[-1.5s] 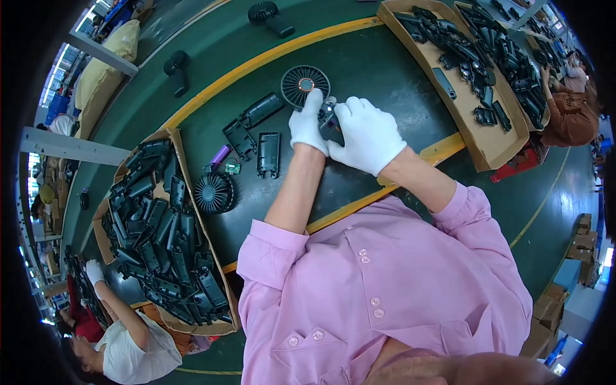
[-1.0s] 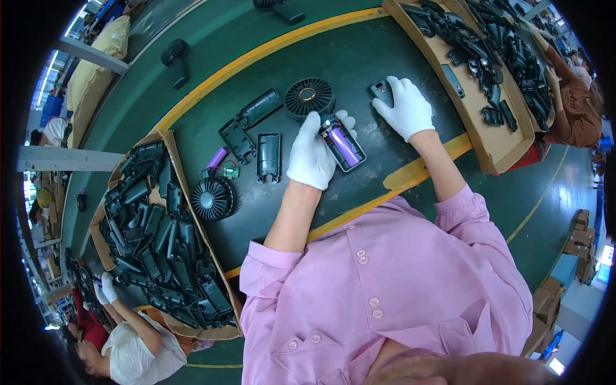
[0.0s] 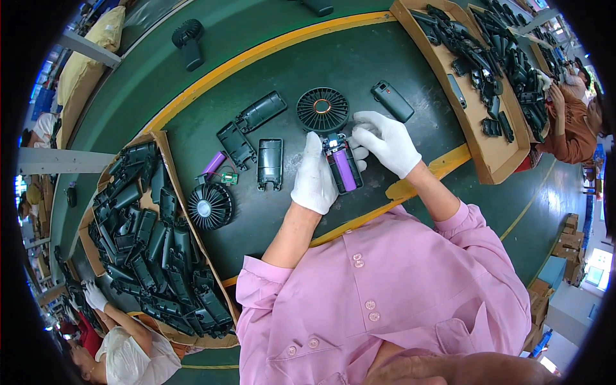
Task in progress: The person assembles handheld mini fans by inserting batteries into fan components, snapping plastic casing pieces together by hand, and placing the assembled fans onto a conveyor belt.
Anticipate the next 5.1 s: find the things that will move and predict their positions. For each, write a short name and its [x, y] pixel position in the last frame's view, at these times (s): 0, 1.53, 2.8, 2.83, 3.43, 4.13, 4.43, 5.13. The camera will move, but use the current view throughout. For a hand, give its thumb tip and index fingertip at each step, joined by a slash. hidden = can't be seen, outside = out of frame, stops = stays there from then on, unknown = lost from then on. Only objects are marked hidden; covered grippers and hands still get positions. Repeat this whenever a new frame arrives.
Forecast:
mini fan with open handle and purple battery: [331, 135] outside stops
round fan head with wired purple battery: [209, 206] [209, 206] [209, 206] [209, 206] [194, 189] [329, 91] [326, 104] [293, 113]
dark green handle casing half: [262, 111] [262, 111] [337, 152] [333, 160] [329, 139] [331, 162] [333, 170] [318, 180]
left hand: [308, 132]/[347, 133] [349, 150]/[344, 130] [309, 124]/[328, 114] [312, 124]/[330, 117] [329, 138]/[332, 128] [335, 148]/[340, 136] [335, 143]/[343, 141] [307, 145]/[318, 144]
right hand: [359, 133]/[356, 119] [299, 71]/[295, 71] [275, 137]/[261, 110] [253, 138]/[238, 112] [205, 208]/[185, 172] [332, 91]/[326, 68] [328, 100]/[322, 90] [338, 164]/[345, 171]

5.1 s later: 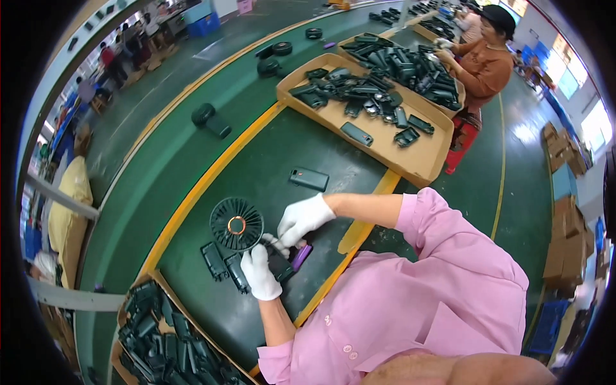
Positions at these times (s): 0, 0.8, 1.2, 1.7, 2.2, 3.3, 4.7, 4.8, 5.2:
round fan head with wired purple battery: [237, 223] [241, 221] [240, 219] [233, 219] [219, 221] [254, 215] [261, 211] stops
dark green handle casing half: [277, 264] [272, 259] [269, 258] [270, 258] [274, 253] [292, 255] [295, 248] [296, 247] [304, 250]
left hand: [256, 242]/[267, 238] [247, 236]/[263, 233] [244, 234]/[260, 231] [244, 236]/[257, 230] [238, 237]/[255, 227] [267, 226]/[286, 226] [307, 242]/[297, 230] [306, 241]/[296, 229] [301, 242]/[294, 230]
right hand: [286, 246]/[298, 248] [285, 239]/[284, 227] [281, 231]/[286, 221] [284, 238]/[287, 229] [306, 242]/[299, 242] [297, 242]/[280, 239] [297, 236]/[282, 232] [297, 239]/[283, 233] [300, 240]/[283, 233]

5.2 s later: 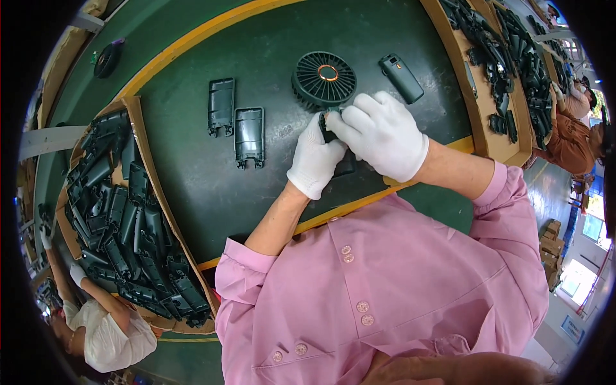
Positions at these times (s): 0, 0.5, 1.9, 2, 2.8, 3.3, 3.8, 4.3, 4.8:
dark green handle cover with button: [401, 79] [401, 79] [401, 79] [401, 79] [401, 79] [401, 79] [385, 78] [355, 116] [334, 122]
round fan head with wired purple battery: [324, 80] [316, 76] [300, 75] [300, 75] [298, 72] [300, 74] [293, 74] [297, 70] [300, 70]
dark green handle casing half: [340, 152] [337, 145] [328, 142] [327, 141] [331, 142] [332, 140] [333, 134] [333, 130] [327, 128]
left hand: [343, 142]/[344, 123] [339, 138]/[338, 114] [320, 104]/[332, 103] [321, 104]/[332, 102] [326, 99]/[330, 100] [325, 100]/[329, 102] [308, 95]/[331, 101] [282, 95]/[331, 92] [280, 96]/[339, 90]
right hand: [351, 142]/[338, 121] [347, 128]/[322, 103] [340, 155]/[337, 123] [337, 152]/[335, 123] [353, 152]/[352, 142] [357, 164]/[358, 149] [384, 97]/[384, 73] [359, 140]/[359, 99] [342, 142]/[336, 99]

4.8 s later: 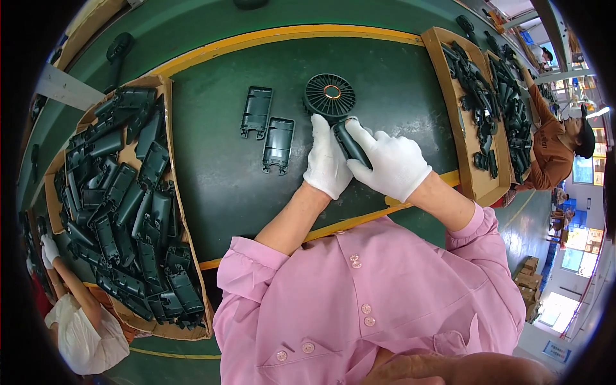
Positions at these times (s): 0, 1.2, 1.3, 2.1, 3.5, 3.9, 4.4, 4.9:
round fan head with wired purple battery: [329, 96] [341, 112] [339, 112] [333, 105] [366, 93] [368, 132] [371, 155] [371, 125]
dark green handle casing half: [344, 149] hidden hidden hidden [359, 155] [358, 163] [356, 172] [355, 181]
left hand: [309, 114]/[357, 119] [347, 143]/[345, 123] [349, 144]/[345, 123] [342, 138]/[340, 121] [333, 125]/[350, 127] [344, 153]/[334, 125] [355, 176]/[338, 135] [367, 159]/[349, 134]
right hand: [357, 163]/[356, 126] [337, 167]/[342, 141] [336, 165]/[341, 133] [331, 164]/[336, 144] [366, 146]/[347, 159] [363, 113]/[349, 112] [340, 132]/[332, 138] [348, 117]/[340, 123]

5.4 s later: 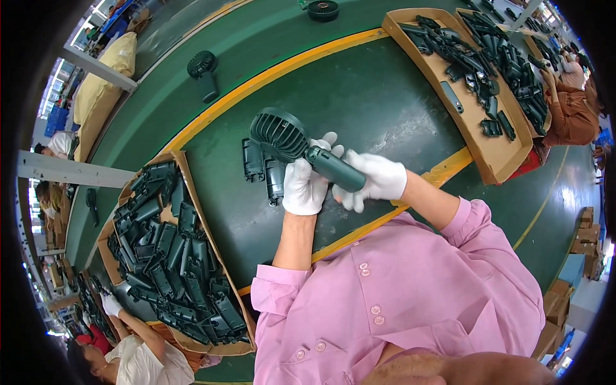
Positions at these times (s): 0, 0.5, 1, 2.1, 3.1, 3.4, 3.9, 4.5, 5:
dark green handle cover with button: [338, 169] [331, 160] [328, 155] [330, 12] stops
round fan head with wired purple battery: [279, 134] [287, 121] [287, 114] outside stops
dark green handle casing half: [275, 181] [275, 181] [275, 181] [275, 181] [303, 165] [309, 174] [318, 153] [352, 183] [347, 205]
round fan head with wired purple battery: [322, 11] [322, 11] [322, 11] [354, 1] [377, 106] [381, 122] [386, 165] [390, 152] [389, 182]
left hand: [300, 164]/[316, 144] [323, 154]/[321, 137] [327, 155]/[320, 137] [335, 164]/[328, 150] [342, 181]/[330, 163] [311, 180]/[305, 177] [323, 150]/[293, 135] [357, 170]/[362, 158] [349, 172]/[358, 176]
right hand: [350, 149]/[334, 177] [333, 179]/[332, 177] [331, 177]/[329, 175] [351, 2]/[371, 3] [380, 89]/[375, 66] [369, 99]/[369, 73] [354, 127]/[350, 80] [362, 116]/[354, 88] [358, 132]/[349, 103]

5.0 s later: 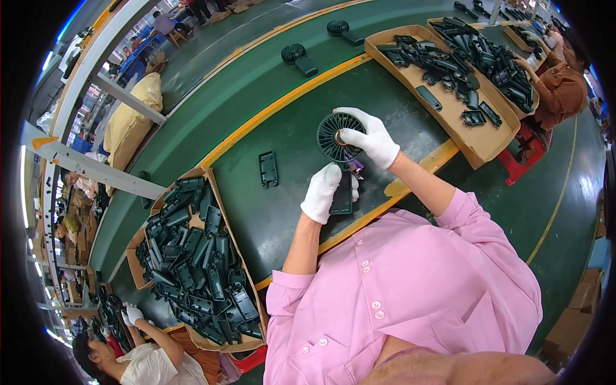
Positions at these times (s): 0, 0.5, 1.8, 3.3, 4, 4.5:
dark green handle casing half: [342, 193] [331, 186] [316, 174] [328, 178] [327, 179] [335, 180]
round fan head with wired purple battery: [342, 138] [315, 130] [296, 129] [314, 135] stops
left hand: [340, 165]/[351, 171] [324, 161]/[330, 162] [304, 146]/[318, 151] [313, 148]/[336, 160] [308, 148]/[332, 160] [344, 173]/[341, 163]
right hand: [343, 133]/[335, 114] [340, 162]/[340, 173] [335, 166]/[320, 160] [339, 155]/[327, 148] [342, 169]/[325, 159] [341, 172]/[328, 163]

